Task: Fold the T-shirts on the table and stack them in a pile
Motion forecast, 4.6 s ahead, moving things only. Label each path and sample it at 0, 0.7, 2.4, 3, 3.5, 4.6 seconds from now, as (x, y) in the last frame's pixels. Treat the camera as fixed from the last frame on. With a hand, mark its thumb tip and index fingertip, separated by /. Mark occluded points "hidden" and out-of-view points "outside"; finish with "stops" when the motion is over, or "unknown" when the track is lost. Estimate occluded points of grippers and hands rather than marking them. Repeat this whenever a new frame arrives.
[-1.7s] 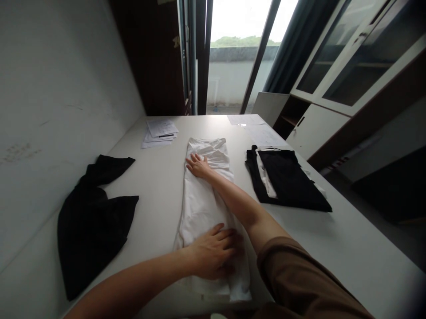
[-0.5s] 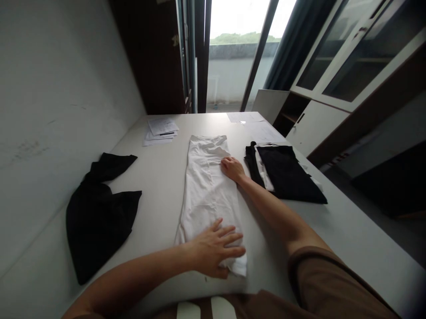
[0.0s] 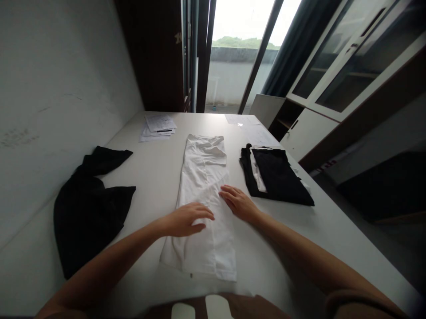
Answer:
white T-shirt: (202, 191) (203, 194) (209, 202) (204, 185) stops
left hand: (204, 227)/(216, 222) (178, 221)/(195, 201) (182, 172)/(191, 178) (190, 148)/(192, 153) (192, 154)/(188, 153) (184, 172)/(185, 169)
right hand: (226, 200)/(218, 194) (225, 222)/(211, 204) (230, 182)/(218, 187) (221, 155)/(213, 158) (220, 152)/(221, 149) (218, 156)/(218, 152)

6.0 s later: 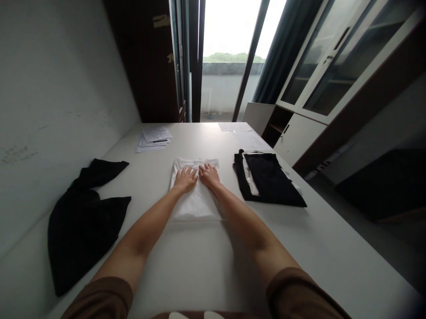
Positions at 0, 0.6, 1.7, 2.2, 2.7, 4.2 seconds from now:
white T-shirt: (196, 192) (197, 190) (191, 204) (197, 203) (203, 195) (270, 175)
left hand: (198, 177)/(197, 170) (180, 172)/(174, 166) (178, 177)/(176, 165) (179, 177)/(182, 168) (184, 173)/(180, 161) (130, 183)/(130, 178)
right hand: (201, 170)/(201, 165) (215, 171)/(220, 167) (216, 170)/(218, 164) (211, 176)/(207, 172) (217, 164)/(216, 156) (247, 172)/(246, 167)

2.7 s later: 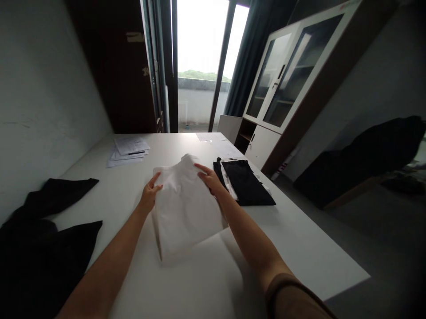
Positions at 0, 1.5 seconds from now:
white T-shirt: (186, 206) (244, 179)
black Nike T-shirt: (45, 248) (37, 264)
left hand: (165, 185)/(160, 173) (100, 203)/(99, 198)
right hand: (198, 174)/(196, 165) (226, 178)/(224, 174)

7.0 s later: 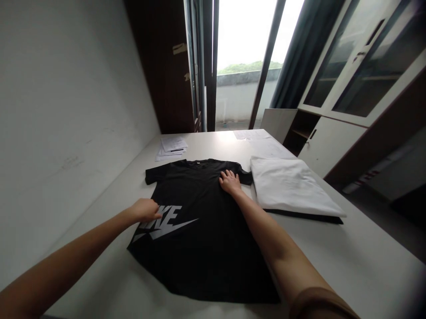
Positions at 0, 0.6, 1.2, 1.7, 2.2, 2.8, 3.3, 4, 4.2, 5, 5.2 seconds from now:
black Nike T-shirt: (203, 223) (199, 218) (201, 216) (201, 215) (191, 218) (196, 228) (195, 226) (192, 220) (189, 219) (180, 218) (179, 218)
left hand: (163, 218)/(154, 219) (165, 266)/(163, 273) (248, 253)/(251, 236) (239, 263)/(246, 243) (212, 236)/(216, 216) (202, 219)/(211, 216) (216, 196)/(215, 185) (198, 176)/(203, 175) (192, 175)/(195, 174) unknown
right hand: (220, 178)/(221, 172) (220, 175)/(223, 169) (225, 177)/(228, 172) (227, 175)/(230, 170) (238, 171)/(241, 166) (236, 170)/(236, 166) (237, 178)/(245, 168) (218, 166)/(217, 158) (200, 165)/(199, 158) (208, 210)/(207, 196) (217, 224)/(214, 212)

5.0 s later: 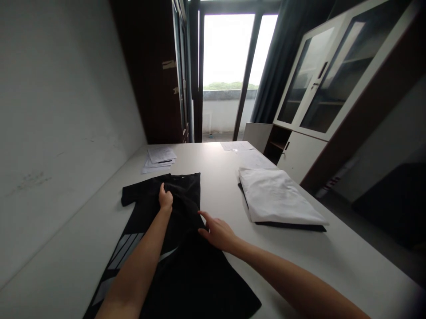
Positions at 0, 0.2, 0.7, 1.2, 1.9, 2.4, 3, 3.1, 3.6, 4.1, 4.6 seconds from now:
black Nike T-shirt: (170, 241) (169, 241) (184, 234) (186, 229) (176, 228) (176, 226) (177, 225) (177, 225) (178, 223) stops
right hand: (202, 229)/(200, 213) (211, 245)/(208, 230) (226, 210)/(228, 213) (241, 236)/(237, 233) (216, 247)/(218, 248) (204, 241)/(205, 242) (199, 216)/(196, 205) stops

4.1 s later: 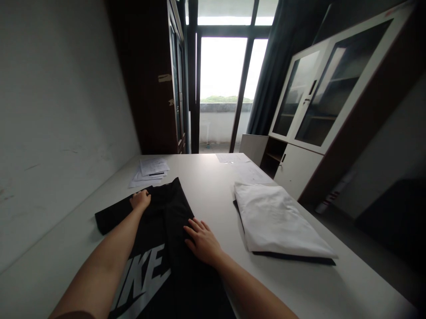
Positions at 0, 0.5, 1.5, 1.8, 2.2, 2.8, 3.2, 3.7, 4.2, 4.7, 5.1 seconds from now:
black Nike T-shirt: (163, 246) (163, 247) (161, 244) (170, 242) (165, 256) (167, 255) (176, 257) (177, 261) (179, 258) (181, 252) (186, 251)
left hand: (149, 194)/(147, 195) (161, 195)/(161, 192) (189, 191)/(186, 185) (197, 190)/(196, 183) (139, 197)/(131, 196) (158, 181)/(157, 179) (193, 189)/(193, 189) (158, 255)/(154, 252) (148, 277)/(148, 282) (159, 258)/(154, 268) (188, 273)/(187, 270)

